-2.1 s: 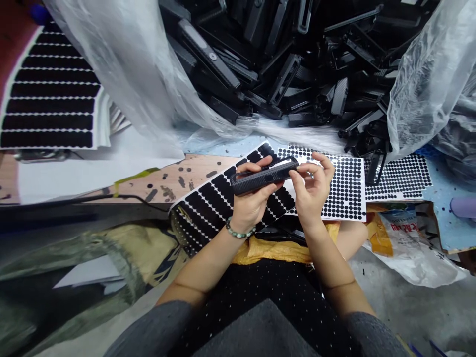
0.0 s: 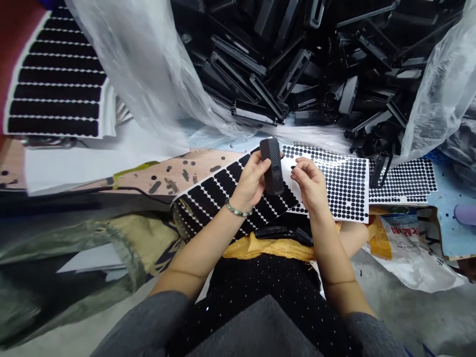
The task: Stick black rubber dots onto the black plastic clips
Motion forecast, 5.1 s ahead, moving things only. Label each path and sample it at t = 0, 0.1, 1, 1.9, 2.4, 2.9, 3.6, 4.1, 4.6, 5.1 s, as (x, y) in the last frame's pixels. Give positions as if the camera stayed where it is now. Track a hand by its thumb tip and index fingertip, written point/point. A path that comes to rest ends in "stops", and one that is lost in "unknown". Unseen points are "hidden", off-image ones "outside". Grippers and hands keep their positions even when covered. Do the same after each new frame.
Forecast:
black plastic clip: (272, 167) (269, 167) (256, 166) (263, 168) (265, 169) (270, 171) hidden hidden hidden hidden
black plastic clip: (254, 114) (254, 114) (254, 114) (254, 114) (254, 114) (254, 114) (253, 113) (271, 158) (273, 160) (252, 152)
left hand: (271, 158)/(270, 152) (267, 156)/(267, 152) (257, 157)/(258, 153) (265, 179)/(253, 160) (268, 182)/(253, 161) (272, 186)/(260, 165) (258, 129)/(250, 124) (269, 158)/(270, 156) (268, 164)/(269, 161) (253, 148)/(251, 147)
right hand: (290, 166)/(293, 171) (286, 167)/(289, 173) (275, 163)/(281, 158) (289, 168)/(293, 177) (289, 168)/(292, 175) (291, 168)/(297, 147) (301, 154)/(299, 156) (285, 158)/(288, 162) (272, 163)/(282, 168) (274, 157)/(274, 160)

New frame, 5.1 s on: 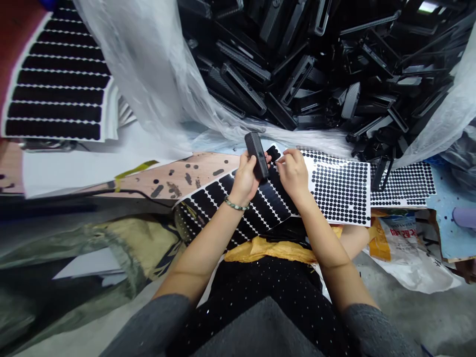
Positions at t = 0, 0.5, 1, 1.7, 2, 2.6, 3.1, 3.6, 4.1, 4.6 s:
black plastic clip: (257, 157) (269, 167) (272, 170) (273, 173) (276, 172) hidden hidden hidden hidden hidden
black plastic clip: hidden hidden hidden hidden hidden (283, 118) (285, 141) (284, 172) (281, 169) (273, 170)
left hand: (257, 152)/(255, 150) (276, 179)/(262, 158) (279, 181)/(264, 160) (283, 183)/(266, 164) (282, 182)/(266, 166) (284, 119)/(292, 116) (277, 143)/(289, 130) (284, 176)/(281, 164) (278, 171)/(274, 169) (270, 170)/(269, 169)
right hand: (278, 160)/(278, 164) (290, 166)/(294, 174) (292, 169)/(297, 176) (293, 168)/(296, 167) (291, 172)/(303, 148) (314, 171)/(308, 172) (299, 159)/(296, 158) (292, 168)/(296, 171) (285, 172)/(285, 176) (276, 173)/(290, 169)

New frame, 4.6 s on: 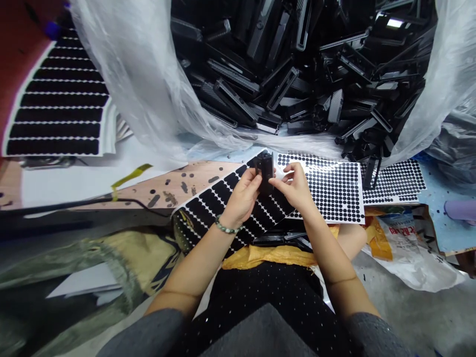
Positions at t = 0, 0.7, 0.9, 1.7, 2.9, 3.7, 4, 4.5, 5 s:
black plastic clip: (265, 174) (260, 159) (262, 157) (270, 176) hidden hidden hidden hidden hidden
black plastic clip: hidden hidden hidden hidden hidden (265, 168) (266, 173) (269, 171) (249, 165)
left hand: (261, 173)/(261, 172) (259, 149)/(260, 153) (262, 149)/(263, 152) (275, 170)/(274, 170) (248, 115)/(253, 106) (271, 166)/(267, 164) (276, 176)/(266, 161) (282, 185)/(271, 159) (254, 165)/(253, 157)
right hand: (268, 176)/(282, 172) (275, 162)/(276, 161) (274, 162)/(274, 164) (281, 166)/(284, 171) (302, 169)/(296, 170) (287, 166)/(290, 168) (279, 169)/(282, 175) (272, 177)/(274, 180) (273, 159)/(276, 156)

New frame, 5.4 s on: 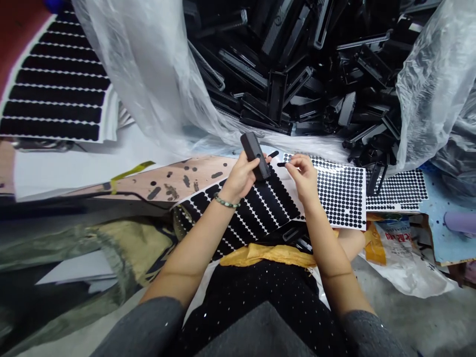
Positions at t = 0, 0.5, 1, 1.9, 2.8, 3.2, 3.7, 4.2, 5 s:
black plastic clip: (255, 157) (266, 175) (267, 177) hidden hidden hidden hidden hidden hidden
black plastic clip: hidden hidden hidden (257, 116) (277, 161) (277, 160) (271, 163) (255, 163) (272, 174)
left hand: (262, 158)/(259, 150) (279, 184)/(265, 165) (283, 188)/(266, 169) (263, 134)/(263, 130) (274, 165)/(274, 161) (274, 166)/(275, 161) (267, 170)/(265, 165) (255, 160)/(253, 161) (274, 184)/(273, 177)
right hand: (283, 162)/(285, 167) (291, 173)/(295, 184) (291, 174)/(294, 182) (302, 170)/(297, 171) (281, 163)/(282, 169) (286, 161)/(286, 170) (271, 166)/(285, 166) (270, 156)/(274, 161) (283, 168)/(288, 174)

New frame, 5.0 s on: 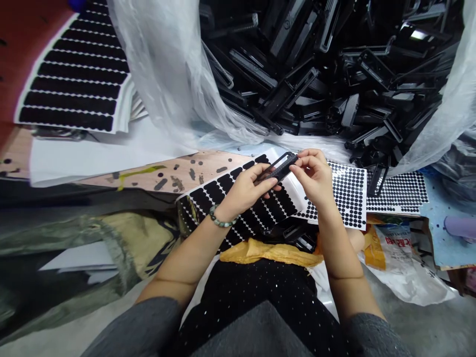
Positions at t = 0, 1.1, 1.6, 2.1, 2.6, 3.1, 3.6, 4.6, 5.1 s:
black plastic clip: hidden hidden (262, 179) (269, 179) (251, 164) (231, 162) (224, 170) (236, 158) (276, 172)
black plastic clip: hidden (280, 97) (263, 124) stops
sheet of black oblong rubber pads: (240, 202) (240, 202) (240, 202) (240, 202) (243, 207) (232, 208) (227, 216) (237, 208) (236, 200)
left hand: (278, 178)/(276, 173) (275, 131)/(272, 125) (262, 173)/(266, 168) (267, 180)/(269, 172) (261, 176)/(256, 163) (243, 179)/(244, 166) (233, 206)/(235, 176) (244, 178)/(245, 165) (285, 181)/(280, 178)
right hand: (287, 164)/(292, 170) (301, 174)/(297, 174) (288, 164)/(292, 163) (272, 184)/(273, 188) (276, 186)/(287, 173) (266, 187)/(269, 176) (256, 194)/(264, 185) (282, 202)/(286, 179) (291, 189)/(298, 174)

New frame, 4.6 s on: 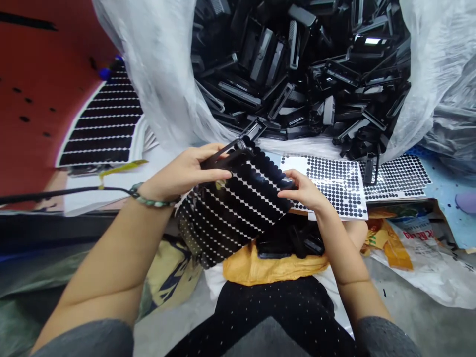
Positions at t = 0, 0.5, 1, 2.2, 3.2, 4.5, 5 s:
black plastic clip: (227, 157) (271, 173) (281, 182) (285, 182) hidden hidden hidden
black plastic clip: (253, 131) (253, 131) (253, 131) (253, 131) (244, 131) (275, 168) (275, 177)
sheet of black oblong rubber pads: (235, 204) (237, 201) (241, 190) stops
left hand: (236, 173)/(237, 163) (280, 179)/(276, 178) (288, 181)/(286, 176) (290, 192)/(288, 180) (250, 140)/(245, 140) (277, 169)/(275, 167) (283, 183)/(272, 170)
right hand: (276, 195)/(279, 176) (288, 188)/(293, 172) (298, 187)/(299, 190) (293, 180)/(298, 171) (285, 163)/(282, 164) (293, 177)/(298, 176) (297, 175)/(301, 181)

